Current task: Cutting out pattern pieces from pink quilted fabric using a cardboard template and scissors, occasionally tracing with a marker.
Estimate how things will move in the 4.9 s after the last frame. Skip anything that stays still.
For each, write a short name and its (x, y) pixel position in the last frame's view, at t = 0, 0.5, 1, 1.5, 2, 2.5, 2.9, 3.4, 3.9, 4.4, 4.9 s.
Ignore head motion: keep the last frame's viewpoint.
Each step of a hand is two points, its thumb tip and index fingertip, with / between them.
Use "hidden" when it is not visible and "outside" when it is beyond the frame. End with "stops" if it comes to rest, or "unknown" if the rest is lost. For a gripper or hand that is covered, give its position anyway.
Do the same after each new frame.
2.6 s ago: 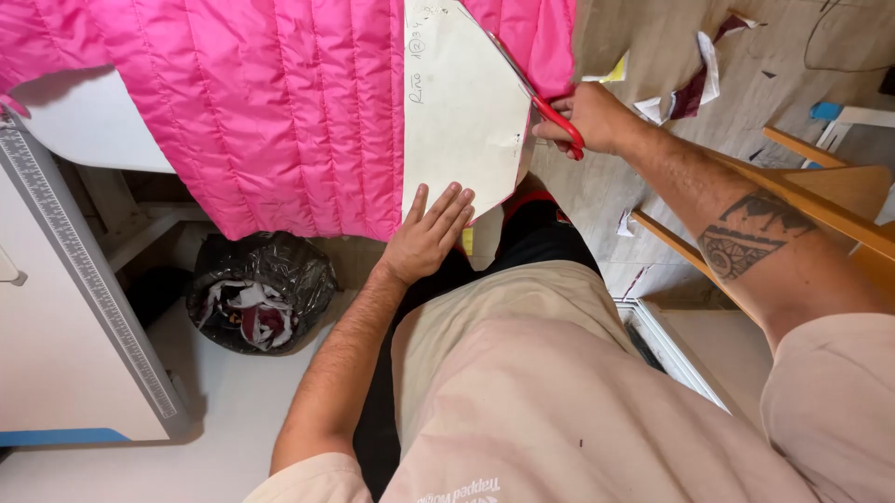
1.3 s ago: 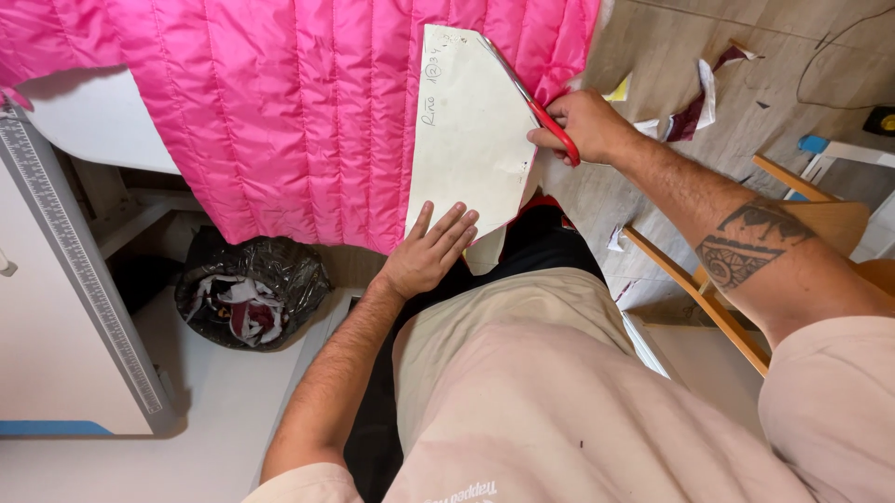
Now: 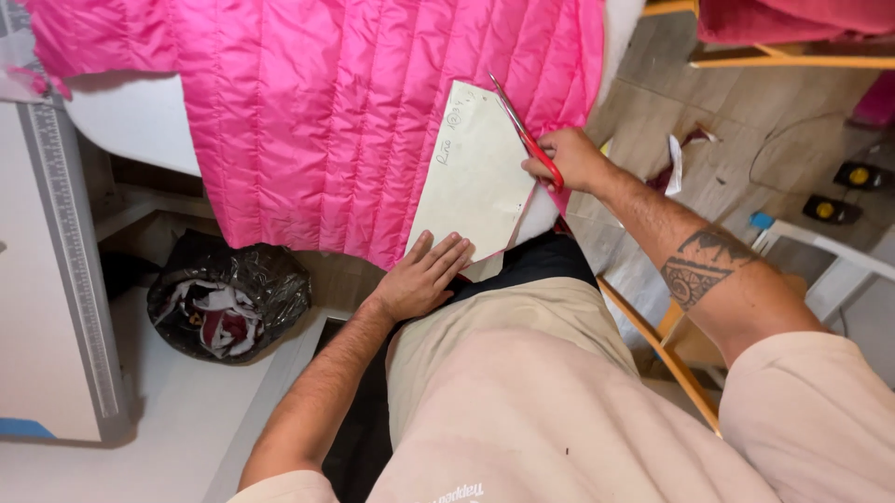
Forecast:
red-handled scissors: (527, 138) (527, 99) (532, 92) (512, 82) (561, 72) outside outside (471, 21) (469, 21) (471, 11) (459, 43)
left hand: (456, 287)/(472, 252) (505, 204)/(474, 156) (505, 208)/(478, 153) (504, 206)/(477, 151) (499, 207)/(472, 153) (552, 132)/(537, 137) (528, 113)/(514, 111) (490, 113)/(471, 140) (468, 122)/(435, 179) stops
right hand: (525, 172)/(535, 175) (548, 125)/(557, 120) (550, 112)/(558, 109) (531, 103)/(542, 99) (584, 91)/(593, 80) outside outside (501, 1)/outside (500, 3)/outside outside (487, 23)/(476, 24)

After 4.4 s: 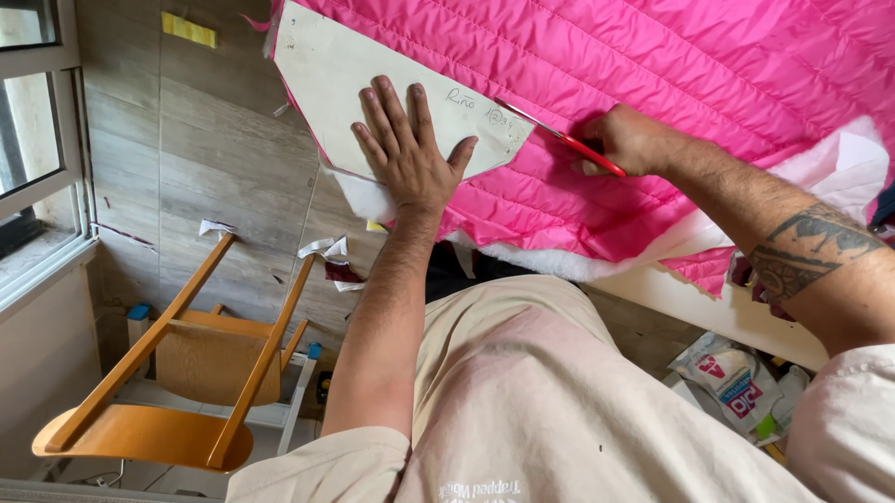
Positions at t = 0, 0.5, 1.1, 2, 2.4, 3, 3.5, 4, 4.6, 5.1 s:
red-handled scissors: (564, 138) (543, 124) (514, 108) (472, 82) (461, 77) (422, 59) (400, 44) (376, 31) (588, 159) (638, 162)
cardboard pattern template: (389, 92) (389, 92) (389, 92) (389, 92) (389, 92) (389, 92) (389, 92) (389, 92) (389, 92) (408, 106)
left hand: (479, 133)/(413, 83) (479, 136)/(410, 86) (479, 136)/(409, 86) (480, 135)/(410, 87) (482, 135)/(413, 88) (474, 135)/(412, 89) (471, 132)/(411, 86) (469, 134)/(411, 85) (472, 134)/(402, 78) (309, 50)/(293, 22)
right hand: (577, 171)/(578, 157) (556, 156)/(554, 143) (524, 137)/(544, 127) (477, 113)/(476, 92) (467, 110)/(457, 79) (427, 87)/(407, 62) (407, 75)/(423, 68) (387, 59)/(410, 47) (579, 203)/(595, 169) (605, 193)/(664, 170)

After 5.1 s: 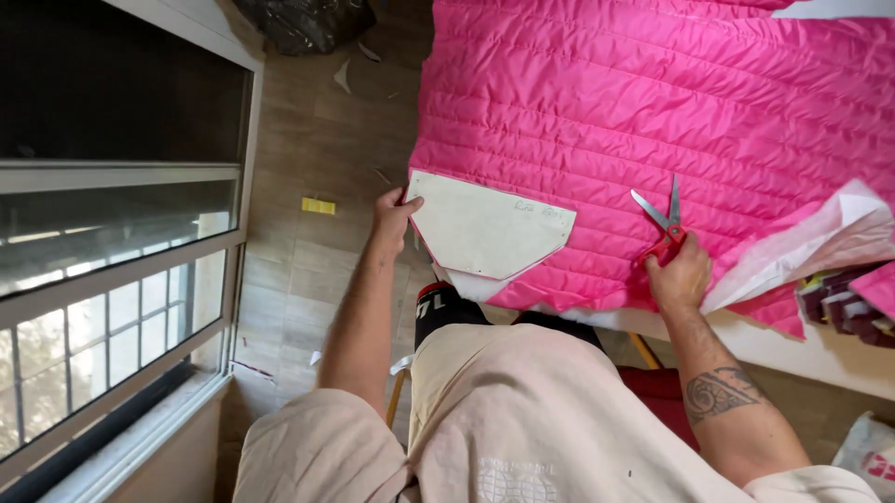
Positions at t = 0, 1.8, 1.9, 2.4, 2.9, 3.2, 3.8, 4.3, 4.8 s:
cardboard pattern template: (487, 224) (689, 242) (697, 252) (679, 296) (581, 340) (622, 321) (723, 326) (764, 351) (735, 307)
pink quilted pattern piece: hidden (703, 192) (708, 204) (694, 243) (619, 299) (669, 293) (792, 293) (817, 342) (783, 261)
left hand: (427, 198)/(415, 186) (667, 267)/(644, 252) (681, 264)/(649, 257) (618, 294)/(616, 277) (602, 347)/(609, 295) (637, 314)/(646, 297) (749, 308)/(762, 299) (775, 347)/(788, 332) (755, 282)/(749, 266)
right hand: (651, 257)/(692, 231) (822, 343)/(826, 337) (820, 343)/(823, 340) (800, 328)/(738, 282) (623, 338)/(628, 338) (705, 342)/(720, 336) (808, 322)/(819, 325) (840, 345)/(834, 346) (854, 346)/(861, 346)

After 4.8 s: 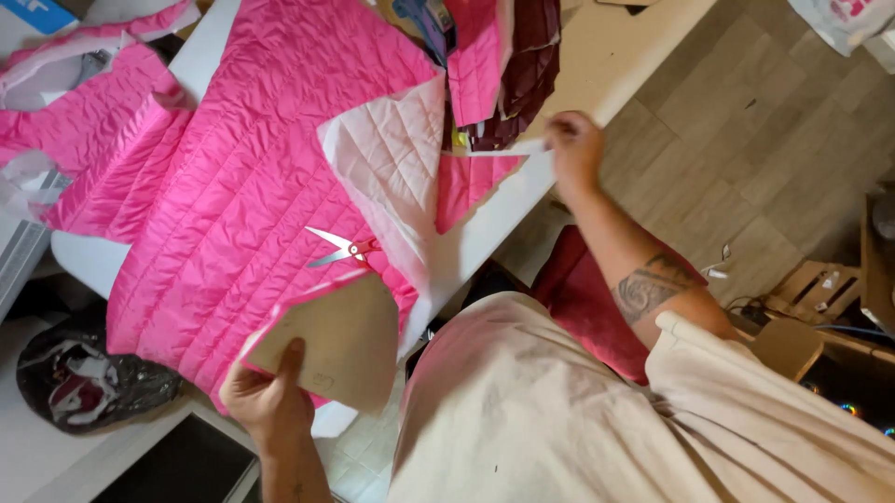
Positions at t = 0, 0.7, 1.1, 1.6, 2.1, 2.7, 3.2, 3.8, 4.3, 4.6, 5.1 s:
cardboard pattern template: (336, 342) (300, 404) (295, 443) (266, 364) (279, 332) (286, 312) (288, 312) (332, 322) (349, 259) (343, 251) (343, 251)
pink quilted pattern piece: (308, 295) (259, 341) (286, 398) (264, 314) (237, 347) (191, 329) (194, 325) (273, 297) (263, 388) (325, 350) (562, 19)
left hand: (302, 338)/(280, 345) (208, 451)/(190, 444) outside (299, 386)/(305, 398) (303, 364)/(299, 359) (288, 364)/(290, 373) (252, 379)/(253, 397) (297, 355)/(276, 361) (232, 442)/(221, 445) (291, 386)/(277, 382) (341, 296)/(340, 283)
right hand: (545, 131)/(545, 128) (428, 257)/(408, 233) (364, 377)/(364, 369) (288, 390)/(270, 401) (327, 378)/(327, 374) (510, 209)/(513, 208) (605, 72)/(605, 73) (365, 305)/(365, 291) (358, 253)/(364, 232) (324, 352)/(325, 346) outside

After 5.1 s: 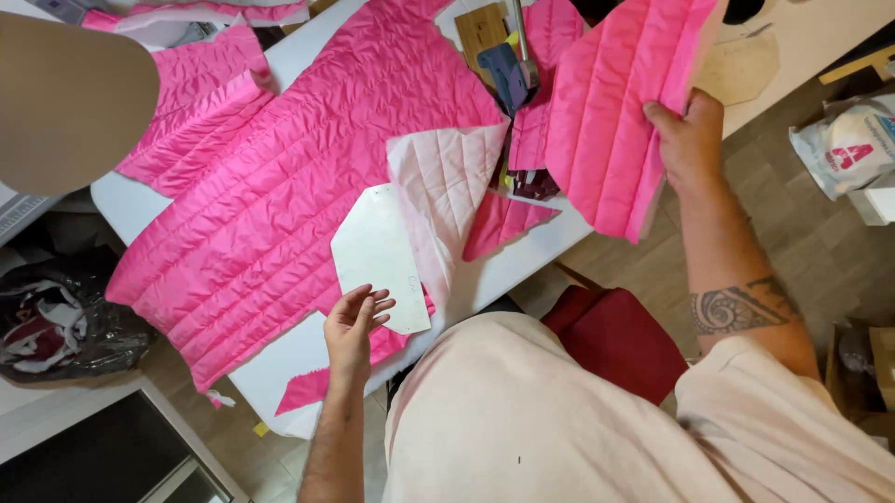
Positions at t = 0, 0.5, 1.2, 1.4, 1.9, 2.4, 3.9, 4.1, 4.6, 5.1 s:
cardboard pattern template: (378, 257) (378, 257) (378, 257) (378, 257) (378, 257) (378, 257) (385, 248) (369, 261) (581, 155) (732, 73)
large pink quilted fabric sheet: (301, 196) (301, 196) (301, 196) (301, 196) (301, 196) (301, 196) (306, 216) (307, 209) (328, 172) (328, 172)
pink quilted pattern piece: (622, 112) (555, 99) (560, 119) stops
triangular pink fabric scrap: (501, 222) (501, 222) (489, 240) (489, 298) (702, 144) hidden (728, 42) stops
left hand: (369, 297)/(369, 285) (363, 315)/(362, 306) (356, 395)/(350, 381) (362, 406)/(359, 395) (389, 361)/(384, 351) (429, 353)/(417, 346) (377, 291)/(336, 282) (358, 310)/(346, 301) (428, 261)/(411, 242) (440, 213)/(418, 198)
right hand: (643, 100)/(649, 96) (588, 47)/(597, 38) (488, 267)/(487, 265) (507, 313)/(500, 306) (701, 148)/(738, 130) (728, 70)/(739, 69) (497, 230)/(512, 208) (518, 242)/(544, 216) (613, 188)/(623, 192) (727, 102)/(719, 110)

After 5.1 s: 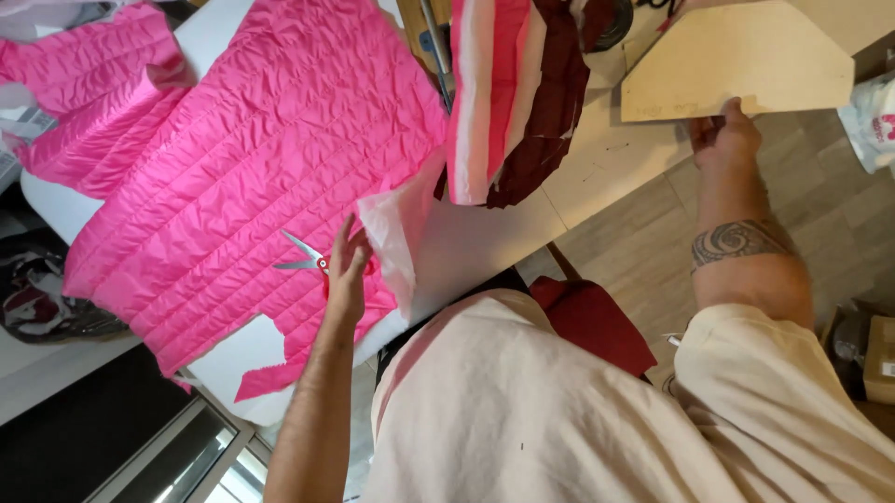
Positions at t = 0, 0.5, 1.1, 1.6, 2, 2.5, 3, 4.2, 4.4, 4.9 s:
red-handled scissors: (320, 263) (320, 263) (307, 276) (243, 299) (313, 281) (308, 302) (307, 306) (314, 293) stops
cardboard pattern template: (737, 63) (684, 69) stops
large pink quilted fabric sheet: (266, 175) (300, 205) (236, 231) stops
left hand: (361, 247)/(351, 216) (462, 289)/(453, 254) (335, 278)/(346, 259) (272, 305)/(265, 302) (337, 289)/(327, 290) (323, 302)/(311, 317) (322, 306)/(313, 316) (332, 301)/(323, 303) (332, 300)/(322, 301) (330, 299)/(320, 292)
right hand: (731, 92)/(722, 101) (518, 250)/(520, 244) (378, 295)/(367, 263) (351, 320)/(350, 316) (364, 228)/(369, 192) (399, 108)/(414, 102) (403, 91)/(400, 99) (434, 253)/(436, 254) (603, 199)/(600, 206) (477, 247)/(477, 247)

